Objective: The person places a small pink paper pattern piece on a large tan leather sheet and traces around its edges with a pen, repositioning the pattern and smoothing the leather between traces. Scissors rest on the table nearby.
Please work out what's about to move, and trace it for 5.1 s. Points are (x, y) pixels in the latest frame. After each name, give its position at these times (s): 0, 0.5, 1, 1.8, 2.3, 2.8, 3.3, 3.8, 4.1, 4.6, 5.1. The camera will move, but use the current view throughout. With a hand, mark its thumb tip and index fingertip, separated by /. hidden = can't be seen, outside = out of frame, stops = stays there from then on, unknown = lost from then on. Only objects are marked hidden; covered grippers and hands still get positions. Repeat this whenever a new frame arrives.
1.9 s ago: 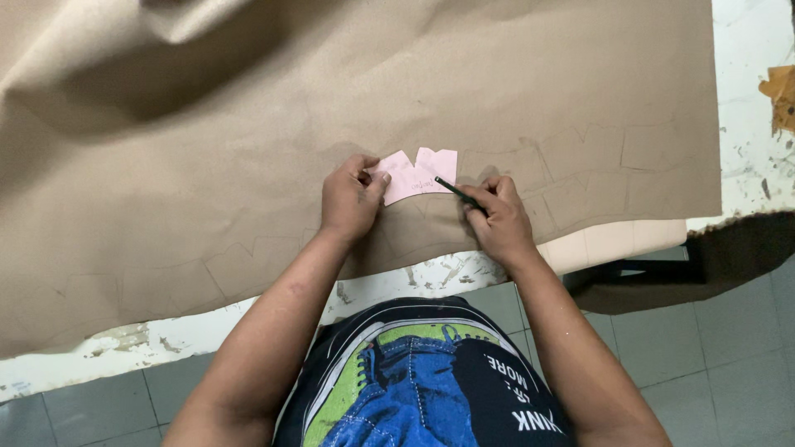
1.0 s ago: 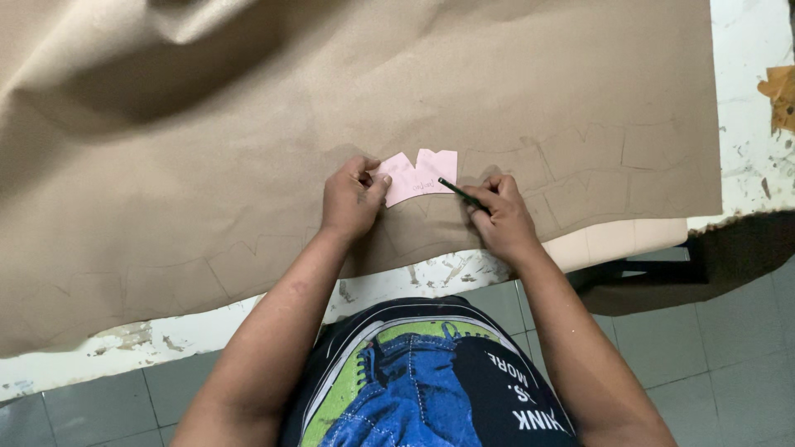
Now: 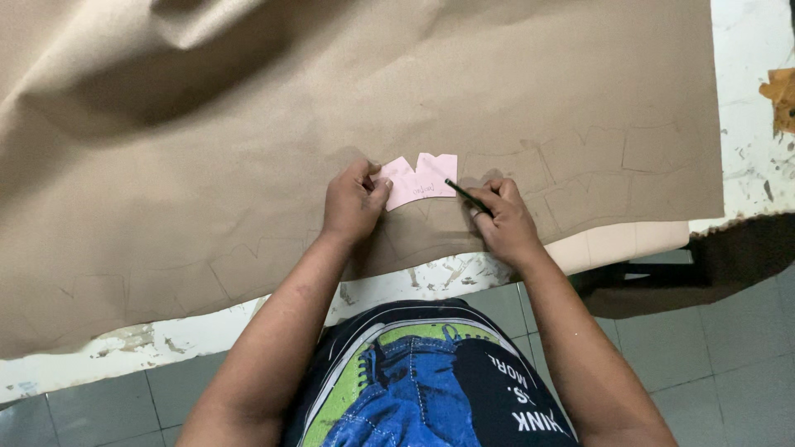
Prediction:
pink paper pattern piece: (417, 181) (419, 178) (374, 178) stops
dark green pen: (467, 196) (461, 200) (396, 172) (365, 148) (397, 138) (410, 136) (438, 132) (473, 148) (481, 197) (445, 208) (437, 215)
left hand: (387, 183)/(377, 171) (411, 200)/(415, 189) (443, 241)/(430, 217) (427, 229)/(426, 197) (416, 224)/(417, 190) (411, 223)/(412, 194) (418, 236)/(410, 192) (413, 222)/(412, 187) (413, 186)/(415, 189) (416, 163)/(419, 167) (420, 179)/(422, 171)
right hand: (475, 212)/(466, 192) (470, 216)/(462, 195) (384, 189)/(388, 187) (348, 166)/(350, 162) (377, 147)/(381, 145) (391, 147)/(395, 149) (415, 139)/(420, 138) (448, 150)/(452, 152) (455, 195)/(460, 192) (422, 202)/(425, 197) (409, 216)/(409, 211)

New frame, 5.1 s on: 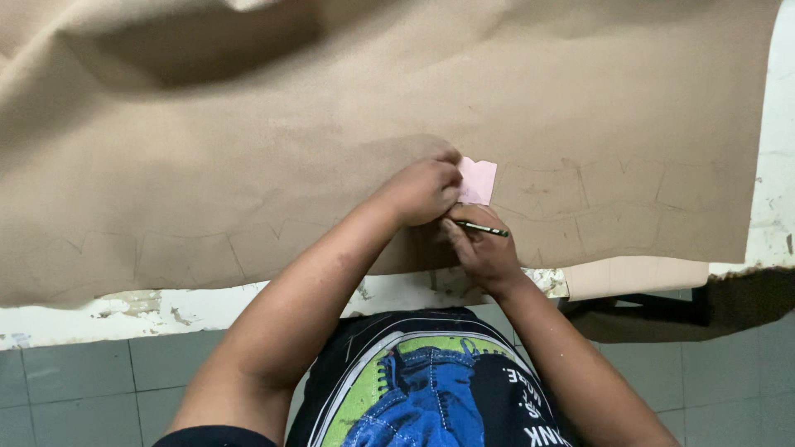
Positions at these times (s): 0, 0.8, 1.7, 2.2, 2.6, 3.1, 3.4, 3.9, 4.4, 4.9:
pink paper pattern piece: (475, 183) (484, 224) (367, 197) stops
dark green pen: (477, 227) (537, 217) (439, 201) (407, 220) (408, 218) (408, 217) (406, 220) stops
left hand: (462, 187)/(464, 179) (440, 236)/(452, 227) (330, 198)/(322, 178) (331, 202)/(323, 186) (324, 219)/(316, 200) stops
right hand: (448, 225)/(449, 219) (533, 228)/(514, 226) (439, 220)/(439, 208) (414, 235)/(411, 214) (416, 236)/(412, 212) (414, 236)/(414, 211) (413, 238)/(413, 211) stops

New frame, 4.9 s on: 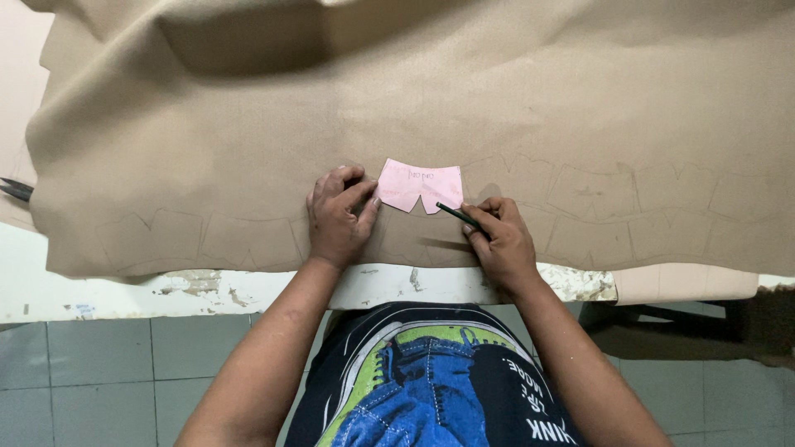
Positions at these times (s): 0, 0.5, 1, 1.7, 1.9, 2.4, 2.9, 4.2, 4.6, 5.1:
pink paper pattern piece: (420, 186) (421, 185) (419, 185) (419, 183) (418, 184) (418, 183) (440, 185) stops
dark green pen: (458, 216) (457, 216) (463, 198) (462, 197) (462, 198) (463, 202) (469, 189) (417, 139) (480, 147) (501, 203)
left hand: (376, 203)/(374, 189) (379, 204)/(374, 189) (380, 206)/(373, 189) (378, 202)/(371, 187) (376, 202)/(371, 187) (378, 202)/(372, 188) (438, 235)/(432, 192) (435, 237)/(428, 189) (434, 241)/(428, 191) (435, 184)/(425, 193)
right hand: (466, 229)/(464, 207) (465, 229)/(463, 205) (464, 207)/(468, 201) (463, 207)/(466, 201) (462, 208)/(465, 202) (462, 210)/(465, 203) (466, 200)/(466, 191) (395, 150)/(399, 148) (459, 153)/(462, 153) (475, 202)/(478, 198)

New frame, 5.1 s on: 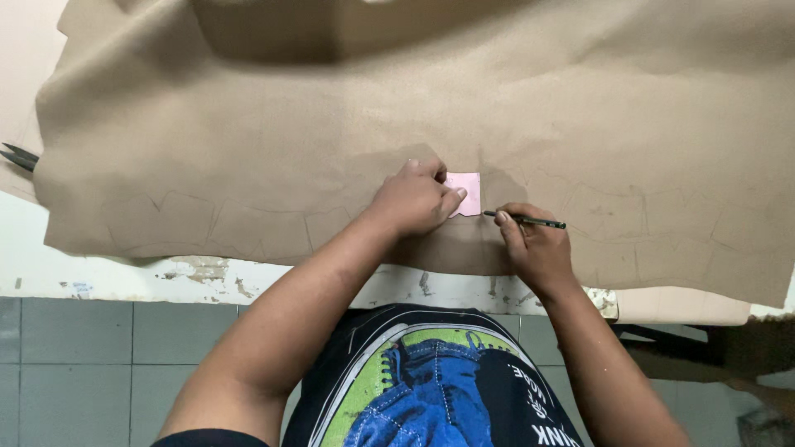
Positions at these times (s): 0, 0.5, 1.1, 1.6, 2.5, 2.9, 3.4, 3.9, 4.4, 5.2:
pink paper pattern piece: (463, 192) (463, 192) (463, 192) (463, 192) (426, 185) (400, 259) (332, 181) (334, 180) (331, 181) (327, 180)
dark green pen: (525, 220) (481, 220) (456, 204) (440, 224) (478, 245) (466, 239) (420, 172) (375, 206) (366, 216) (366, 216)
left hand: (462, 194)/(448, 202) (463, 171)/(440, 197) (459, 165)/(433, 178) (450, 168)/(435, 188) (397, 207)/(404, 172) (376, 279)/(378, 243) (296, 177)/(293, 156) (299, 179)/(294, 160) (298, 181)/(293, 166) (299, 186)/(294, 167)
right hand: (500, 216)/(502, 212) (458, 218)/(461, 214) (434, 197)/(439, 192) (416, 214)/(421, 209) (456, 255)/(452, 243) (436, 265)/(445, 250) (409, 194)/(413, 183) (386, 228)/(382, 204) (379, 235)/(374, 212) (379, 235)/(372, 211)

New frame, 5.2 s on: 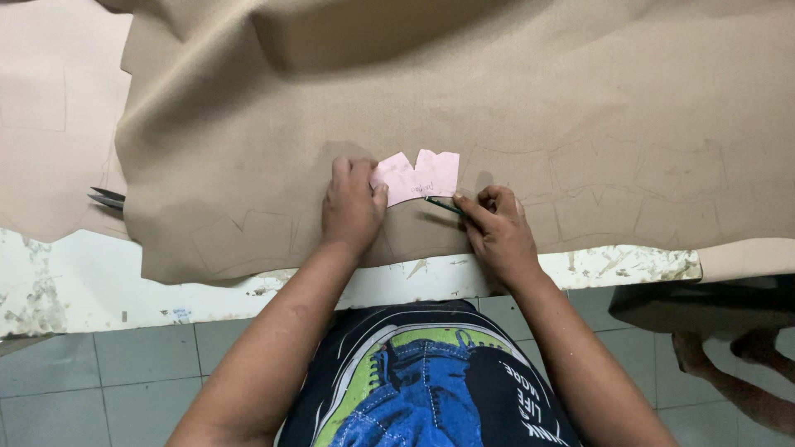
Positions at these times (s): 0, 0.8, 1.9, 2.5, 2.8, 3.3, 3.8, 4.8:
pink paper pattern piece: (416, 178) (396, 175) (396, 175) (396, 175) (396, 175) (396, 175) (396, 175) (416, 192)
dark green pen: (448, 207) (388, 175) (429, 147) (446, 135) (471, 136) (500, 167) (480, 207) (476, 180)
left hand: (382, 187)/(375, 169) (448, 240)/(435, 216) (440, 234)/(437, 195) (443, 235)/(440, 193) (443, 231)/(438, 187) (441, 205)/(439, 180) (436, 156)/(435, 169) (395, 219)/(383, 182)
right hand: (465, 224)/(455, 201) (377, 191)/(381, 190) (408, 155)/(411, 149) (425, 139)/(431, 135) (449, 141)/(454, 138) (476, 167)/(480, 165) (458, 207)/(461, 203) (472, 198)/(473, 172)

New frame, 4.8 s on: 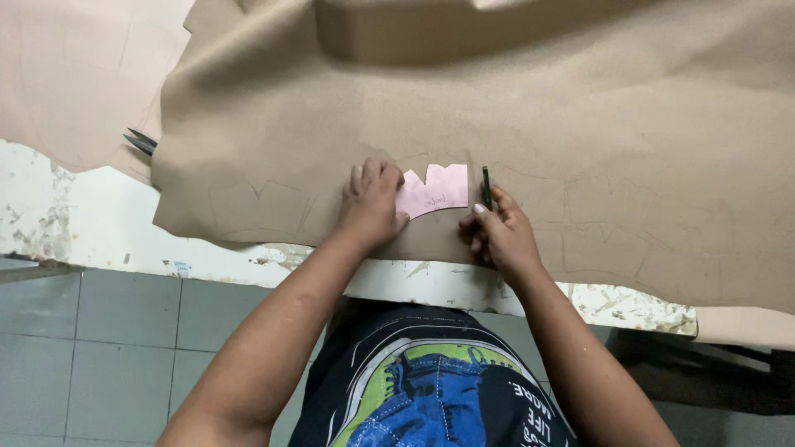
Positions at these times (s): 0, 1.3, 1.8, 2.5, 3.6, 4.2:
pink paper pattern piece: (429, 190) (404, 193) (401, 191) (398, 191) (406, 183) (294, 155)
dark green pen: (487, 195) (454, 168) (450, 166) (451, 170) (460, 176) (370, 196)
red-handled scissors: (140, 143) hidden (111, 141) (61, 79) stops
left hand: (402, 217)/(398, 180) (106, 133)/(71, 111) (142, 141)/(90, 137) (17, 28)/outside (274, 145)/(283, 107) (282, 165)/(288, 147)
right hand: (480, 211)/(486, 188) (440, 215)/(464, 172) (437, 213)/(463, 171) (437, 216)/(463, 170) (440, 213)/(468, 185) (366, 209)/(370, 192)

